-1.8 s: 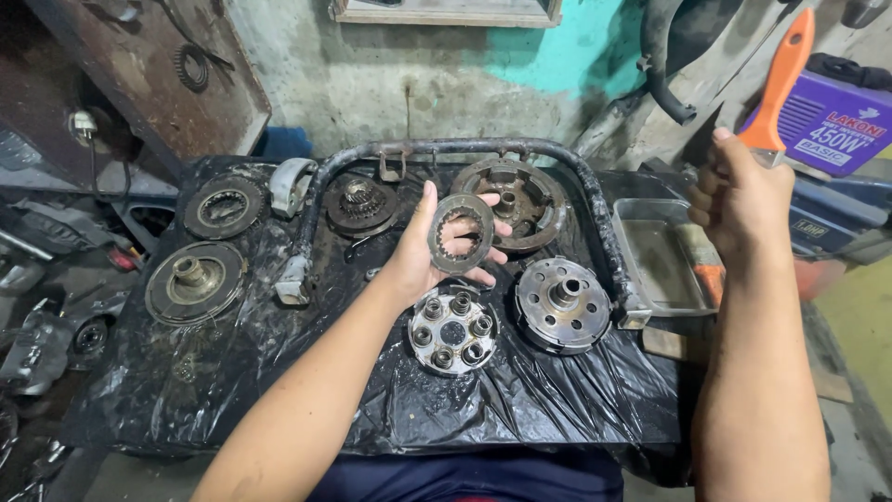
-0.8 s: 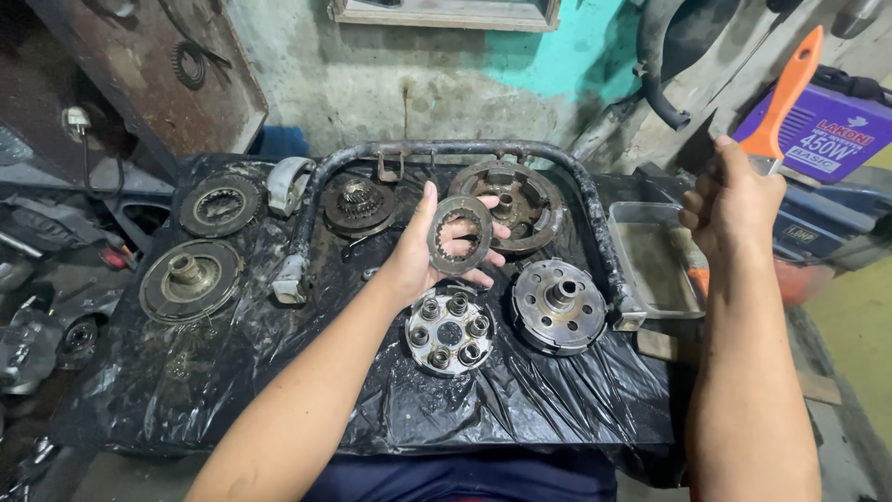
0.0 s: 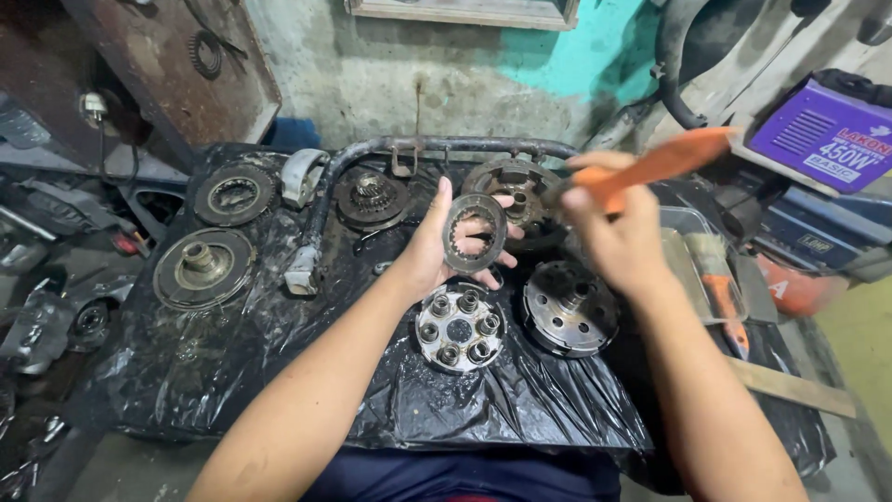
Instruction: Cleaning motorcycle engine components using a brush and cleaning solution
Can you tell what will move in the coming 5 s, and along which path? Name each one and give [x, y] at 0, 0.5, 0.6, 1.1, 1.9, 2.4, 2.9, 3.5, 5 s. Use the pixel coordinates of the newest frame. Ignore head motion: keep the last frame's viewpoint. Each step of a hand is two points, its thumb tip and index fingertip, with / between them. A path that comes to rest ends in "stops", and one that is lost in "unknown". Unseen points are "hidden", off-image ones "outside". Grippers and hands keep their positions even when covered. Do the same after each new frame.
orange-handled paintbrush: [630, 176] [548, 235] [525, 259] [516, 264] [531, 252] [530, 251] [522, 260] [517, 270] [529, 262]
left hand: [444, 178]/[512, 204] [452, 184]/[514, 220] [441, 197]/[492, 212] [438, 180]/[490, 179] [454, 184]/[509, 195] [457, 196]/[505, 209] [453, 191]/[507, 204] [455, 189]/[505, 212] [457, 208]/[502, 220]
right hand: [567, 189]/[574, 166] [500, 226]/[498, 194] [471, 258]/[464, 226] [487, 273]/[471, 245] [502, 244]/[490, 215] [493, 241]/[481, 210] [481, 256]/[470, 232] [483, 256]/[467, 239] [486, 244]/[481, 208]

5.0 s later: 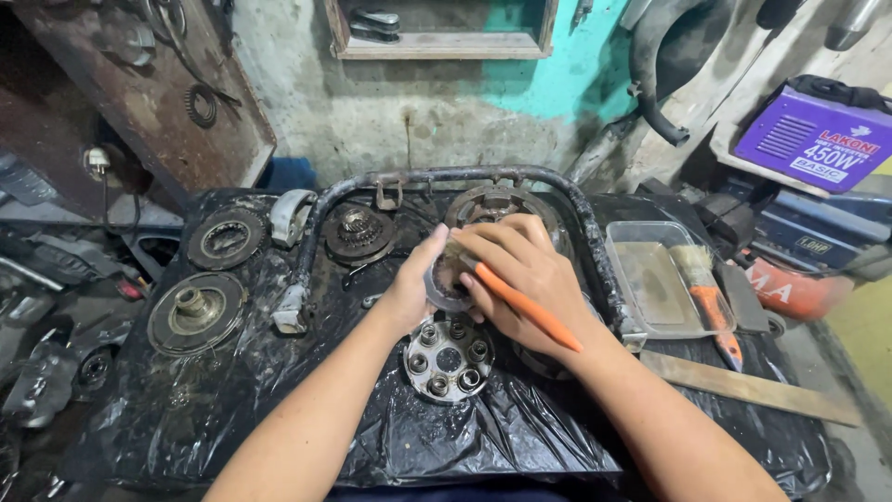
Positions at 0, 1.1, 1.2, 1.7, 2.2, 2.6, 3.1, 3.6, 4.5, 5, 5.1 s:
metal ring with inner teeth: [453, 273] [459, 271] [460, 271] [461, 273] [462, 274] [459, 267] [458, 270] [460, 265] [469, 257] [458, 260] [455, 264]
orange-handled paintbrush: [506, 290] [550, 300] [570, 292] [555, 257] [532, 253] [492, 295] [491, 304] [483, 314] [488, 308] [482, 322] [492, 311]
left hand: [439, 240]/[484, 248] [458, 229]/[494, 243] [458, 236]/[492, 245] [459, 233]/[492, 240] [429, 222]/[500, 250] [432, 236]/[475, 258] [456, 250]/[472, 252] [478, 275]/[493, 254] [448, 229]/[479, 252] [436, 211]/[486, 225] [434, 216]/[485, 222]
right hand: [463, 275]/[456, 241] [506, 265]/[532, 236] [524, 243]/[535, 226] [512, 279]/[486, 248] [489, 260]/[503, 238] [451, 290]/[440, 269] [452, 295]/[441, 274] [446, 310]/[426, 301] [435, 303]/[421, 292] [448, 305]/[428, 299] [454, 307]/[430, 290]

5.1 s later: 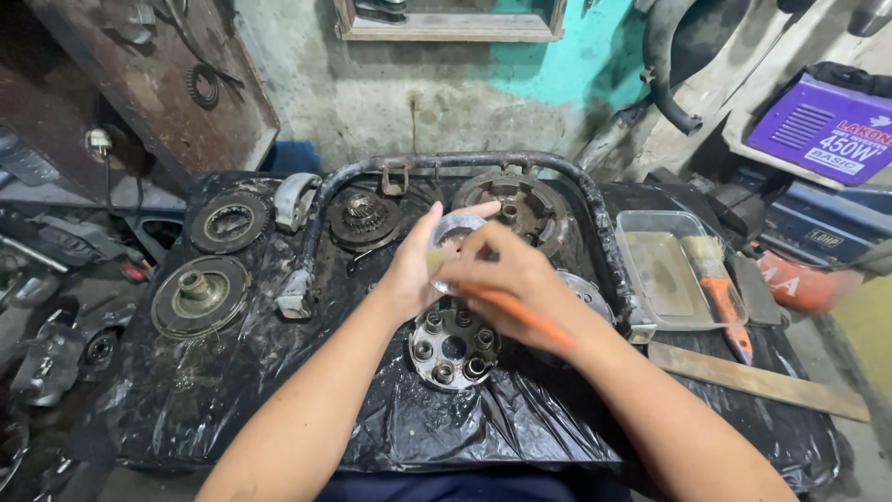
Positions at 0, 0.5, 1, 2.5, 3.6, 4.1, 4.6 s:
orange-handled paintbrush: [499, 300] [510, 284] [510, 286] [524, 269] [520, 274] [517, 282] [499, 298]
left hand: [441, 201]/[493, 208] [442, 209]/[494, 215] [421, 193]/[480, 203] [434, 203]/[476, 204] [448, 217]/[489, 219] [436, 207]/[482, 212] [427, 203]/[477, 205]
right hand: [461, 295]/[436, 278] [466, 271]/[450, 247] [479, 261]/[462, 249] [491, 248]/[479, 227] [488, 240]/[476, 220] [487, 267]/[471, 237] [476, 276]/[457, 256]

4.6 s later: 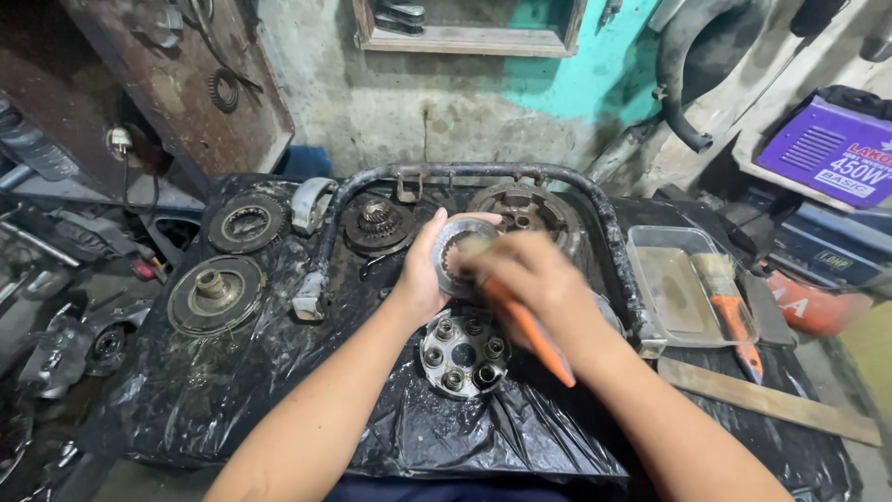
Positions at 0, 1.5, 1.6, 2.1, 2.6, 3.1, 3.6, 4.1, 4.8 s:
orange-handled paintbrush: [513, 307] [515, 303] [504, 330] [507, 316] [511, 310] [523, 292] [509, 302] [531, 291] [517, 315]
left hand: [444, 211]/[492, 215] [462, 218]/[501, 223] [460, 216]/[502, 219] [460, 220]/[505, 219] [458, 215]/[509, 220] [462, 210]/[513, 220] [423, 200]/[490, 209] [436, 206]/[488, 212] [451, 213]/[498, 218]
right hand: [491, 284]/[473, 264] [480, 294]/[463, 273] [453, 328]/[439, 311] [458, 308]/[446, 294] [462, 316]/[446, 301] [488, 281]/[478, 265] [471, 296]/[461, 284] [502, 267]/[492, 252] [467, 308]/[456, 299]

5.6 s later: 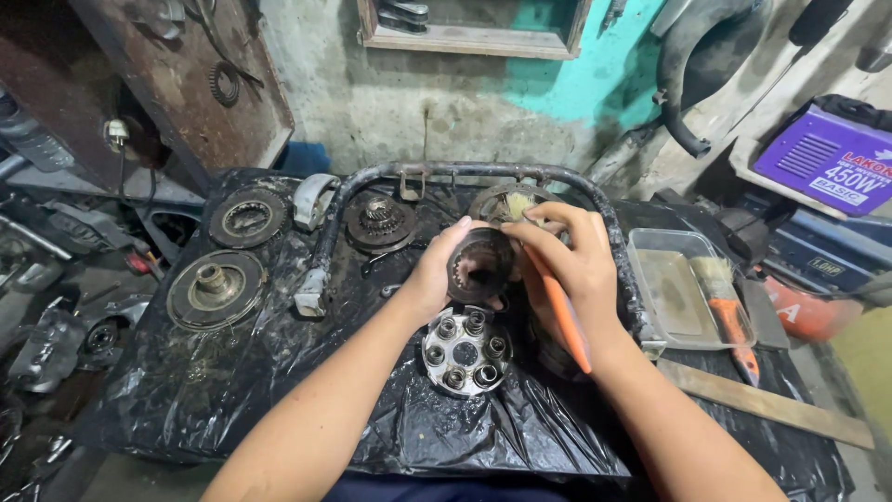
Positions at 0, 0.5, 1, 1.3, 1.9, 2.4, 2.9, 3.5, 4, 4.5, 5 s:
metal ring with inner teeth: [478, 265] [477, 265] [478, 262] [472, 260] [454, 243] [454, 241] [467, 252] [473, 270] [465, 232] [474, 253] [477, 266]
orange-handled paintbrush: [549, 280] [555, 278] [555, 272] [532, 289] [538, 284] [543, 277] [552, 276] [544, 293] [556, 302] [540, 296] [533, 290]
left hand: [473, 220]/[508, 228] [458, 210]/[507, 229] [454, 209]/[507, 227] [448, 210]/[500, 224] [423, 200]/[478, 202] [421, 199]/[477, 200] [447, 203]/[496, 207] [477, 223]/[498, 222] [464, 208]/[470, 184] [444, 201]/[517, 238] [463, 212]/[513, 252]
right hand: [522, 246]/[507, 230] [525, 240]/[516, 224] [528, 238]/[520, 221] [502, 277]/[488, 261] [508, 271]/[498, 245] [513, 265]/[505, 239] [524, 251]/[513, 231] [500, 265]/[495, 252] [510, 267]/[515, 250] [500, 262]/[500, 243] [496, 260]/[499, 236]

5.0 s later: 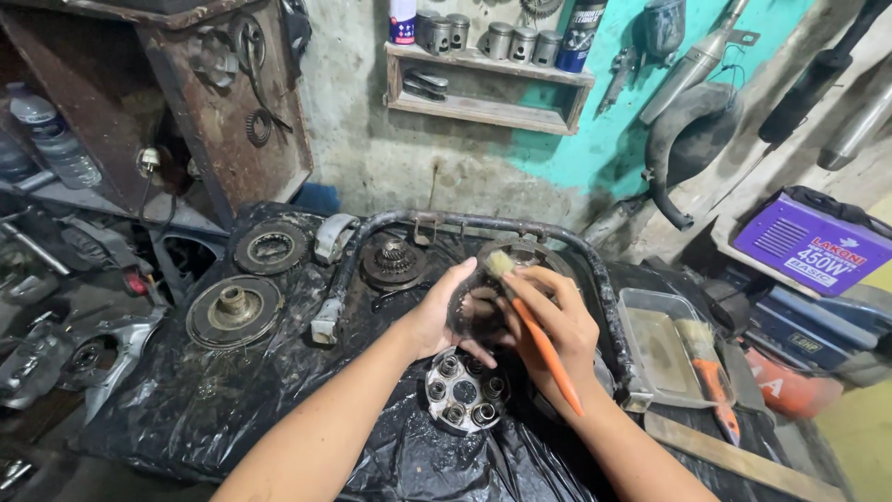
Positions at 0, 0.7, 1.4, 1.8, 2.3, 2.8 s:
orange-handled paintbrush: [535, 330] [531, 333] [521, 346] [525, 355] [528, 343] [536, 345]
left hand: [474, 258]/[515, 299] [465, 256]/[512, 298] [457, 251]/[506, 270] [467, 246]/[503, 271] stops
right hand: [504, 301]/[508, 280] [504, 315]/[499, 294] [474, 331]/[470, 309] [478, 343]/[469, 323] [486, 331]/[478, 311] [488, 336]/[479, 321]

